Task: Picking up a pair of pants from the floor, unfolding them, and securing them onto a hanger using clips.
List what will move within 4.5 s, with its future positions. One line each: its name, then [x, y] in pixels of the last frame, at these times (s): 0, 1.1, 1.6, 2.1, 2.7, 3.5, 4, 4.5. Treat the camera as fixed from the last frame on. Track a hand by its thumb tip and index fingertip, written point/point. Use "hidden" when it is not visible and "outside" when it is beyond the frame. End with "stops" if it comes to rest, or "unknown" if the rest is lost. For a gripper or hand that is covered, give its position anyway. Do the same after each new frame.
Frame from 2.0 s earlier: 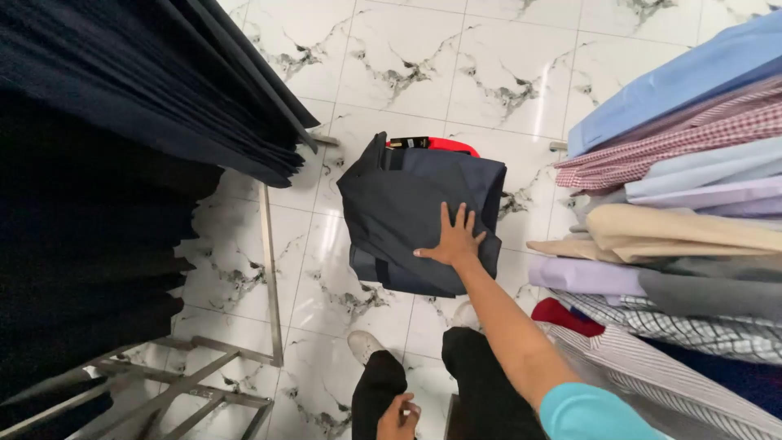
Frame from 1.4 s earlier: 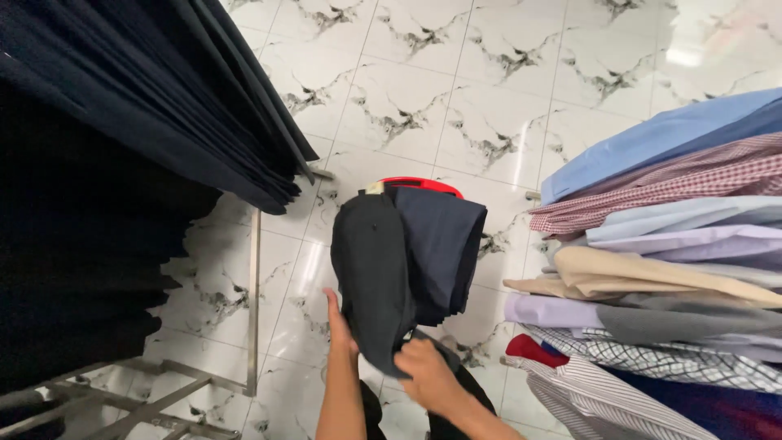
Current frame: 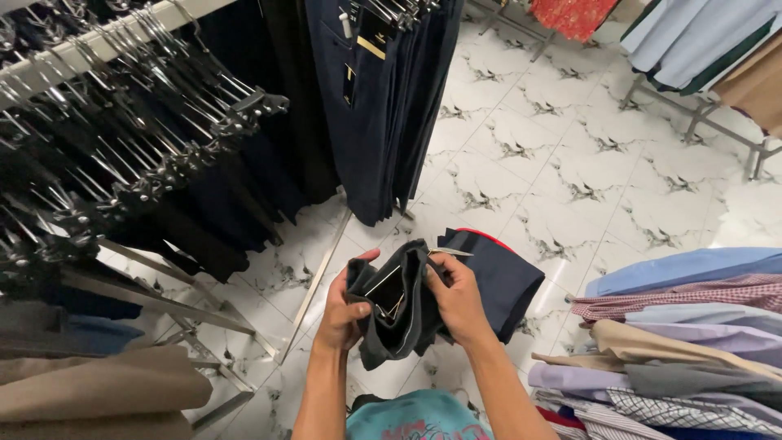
dark charcoal pants with tags: [396, 303] [299, 290] [330, 248] [367, 199] [373, 230] [333, 259] [301, 278] [294, 300]
left hand: [372, 315]/[374, 257] [278, 295]/[282, 287] [307, 277]/[318, 272] [370, 226]/[379, 218] [349, 264]/[344, 232] [304, 271]/[310, 227] [250, 313]/[236, 261] [237, 298]/[236, 277]
right hand: [414, 265]/[412, 273] [331, 274]/[324, 253] [374, 224]/[367, 220] [382, 194]/[383, 185] [388, 173]/[395, 157] [362, 257]/[352, 237] [362, 269]/[338, 226] [335, 279]/[315, 274]

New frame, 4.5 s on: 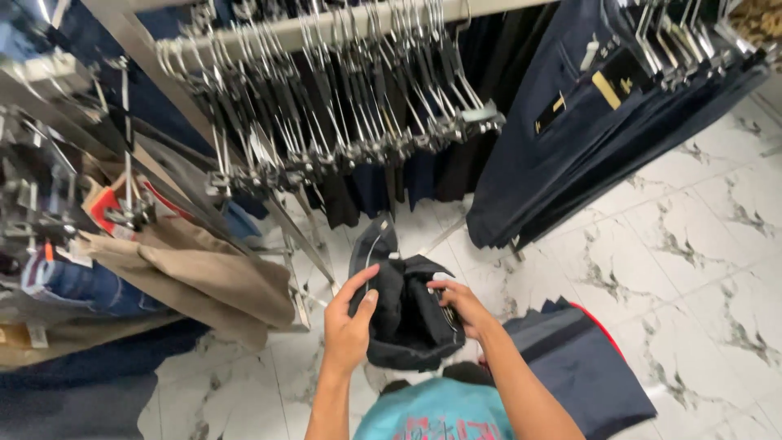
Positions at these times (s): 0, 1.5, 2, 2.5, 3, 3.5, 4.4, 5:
dark charcoal pants with tags: [406, 308] [439, 279] [441, 307] [438, 299] [443, 280] [456, 290] [476, 295] [469, 289]
left hand: [372, 291]/[378, 269] [373, 321]/[401, 312] [379, 322]/[404, 303] [372, 305]/[385, 278] [394, 307]/[391, 290] [415, 317]/[413, 287] [420, 288]/[432, 260] [434, 263]/[439, 251]
right hand: [443, 303]/[427, 286] [481, 273]/[464, 260] [494, 267]/[472, 258] [506, 251]/[492, 230] [516, 251]/[519, 229] [500, 245]/[479, 237] [520, 235]/[499, 236] [486, 248]/[463, 253]

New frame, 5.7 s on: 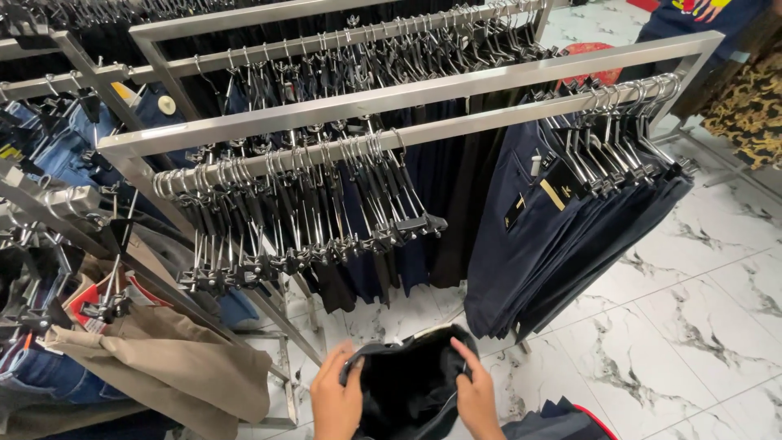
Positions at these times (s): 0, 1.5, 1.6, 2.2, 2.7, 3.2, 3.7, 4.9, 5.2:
dark charcoal pants with tags: [407, 385] [397, 374] [392, 372] [382, 379] [417, 398] [418, 380] [402, 376] [394, 368] [391, 365]
left hand: [358, 360]/[359, 358] [319, 388]/[320, 386] [345, 382]/[351, 381] [322, 398]/[319, 399] [394, 372]/[397, 350] [371, 362]/[386, 338] [319, 382]/[334, 356] [333, 382]/[335, 365] [338, 377]/[329, 348]
right hand: [463, 375]/[451, 339] [463, 344]/[462, 324] [432, 369]/[425, 357] [432, 343]/[430, 329] [416, 354]/[404, 362] [458, 327]/[451, 335] [473, 338]/[465, 328] [447, 337]/[448, 306] [455, 326]/[459, 299]

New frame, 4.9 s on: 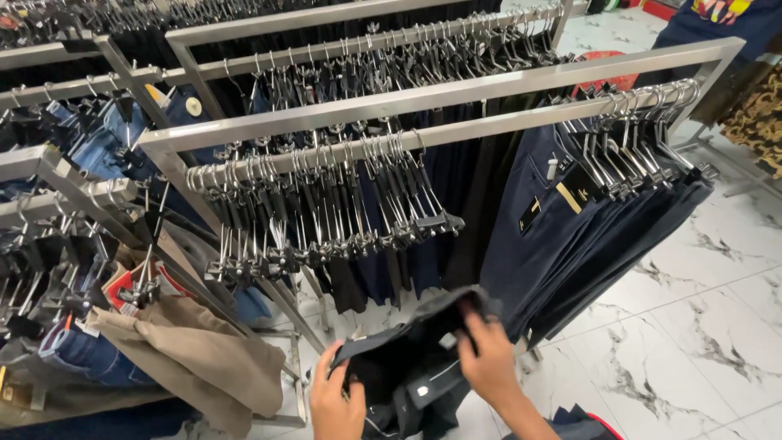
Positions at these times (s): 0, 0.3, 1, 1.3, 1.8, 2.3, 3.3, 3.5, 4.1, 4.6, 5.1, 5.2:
dark charcoal pants with tags: [409, 364] [408, 361] [419, 367] [420, 369] [409, 384] [408, 386] [421, 359] [413, 357] [407, 383] [395, 377] [406, 382] [401, 382]
left hand: [350, 376]/[351, 359] [355, 371]/[346, 343] [356, 381]/[361, 334] [361, 380]/[367, 340] [338, 400]/[356, 363] [377, 415]/[381, 383] [398, 337]/[404, 335] [392, 343]/[396, 330] [360, 362]/[369, 355] [329, 376]/[327, 375] [362, 389]/[372, 375] [336, 389]/[341, 383]
right hand: [462, 336]/[464, 305] [471, 324]/[476, 298] [460, 342]/[458, 311] [462, 348]/[460, 315] [464, 370]/[441, 353] [446, 361]/[428, 356] [433, 431]/[451, 382] [428, 417]/[441, 386] [444, 380]/[448, 384] [461, 344]/[465, 363] [447, 362]/[460, 375] [464, 350]/[468, 356]

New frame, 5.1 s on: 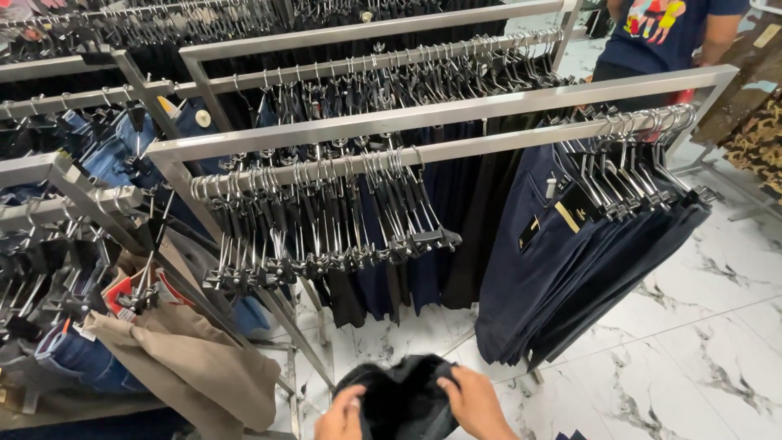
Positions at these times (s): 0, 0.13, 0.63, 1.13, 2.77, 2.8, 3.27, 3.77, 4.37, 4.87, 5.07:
dark charcoal pants with tags: [398, 397] [394, 397] [397, 402] [399, 399] [394, 387] [396, 392] [405, 392] [395, 386] [403, 395] [415, 397] [415, 397]
left hand: [353, 403]/[364, 389] [328, 402]/[333, 396] [353, 405]/[354, 390] unknown
right hand: [441, 378]/[454, 391] [458, 366]/[462, 372] [449, 381]/[455, 386] [435, 377]/[434, 378] [449, 377]/[446, 363] [441, 384]/[435, 379] [449, 368]/[455, 358] [461, 377]/[458, 347] [445, 389]/[437, 364] [439, 378]/[425, 356] [438, 381]/[423, 360]

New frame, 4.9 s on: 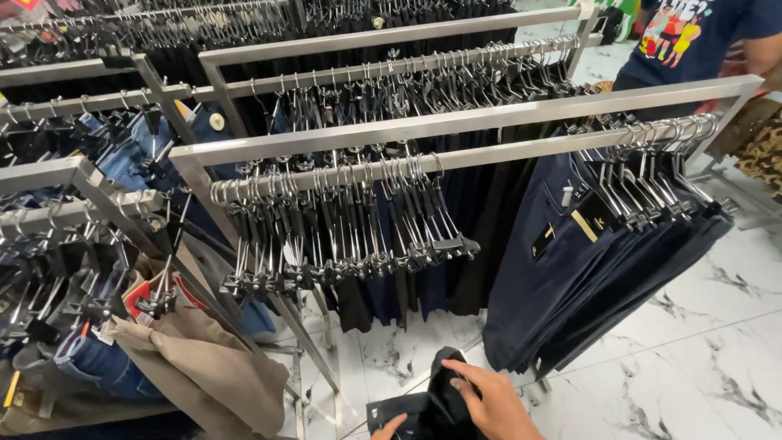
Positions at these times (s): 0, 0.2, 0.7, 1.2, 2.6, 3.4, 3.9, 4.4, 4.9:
dark charcoal pants with tags: [428, 403] [429, 403] [447, 394] [436, 391] [411, 404] [407, 412] [412, 430] [435, 409] [428, 411]
left hand: [404, 435]/[402, 411] [394, 420]/[388, 396] [403, 425]/[417, 398] [410, 386]/[415, 374] [354, 394]/[353, 399] [336, 410]/[333, 402] [378, 421]/[373, 423] [414, 391]/[422, 375] [379, 378]/[381, 359]
right hand: [455, 385]/[441, 362] [456, 387]/[440, 366] [469, 370]/[456, 346] [451, 381]/[434, 369] [483, 396]/[460, 394] [466, 392]/[462, 370] [450, 389]/[435, 380] [469, 376]/[446, 396] [485, 407]/[485, 390]

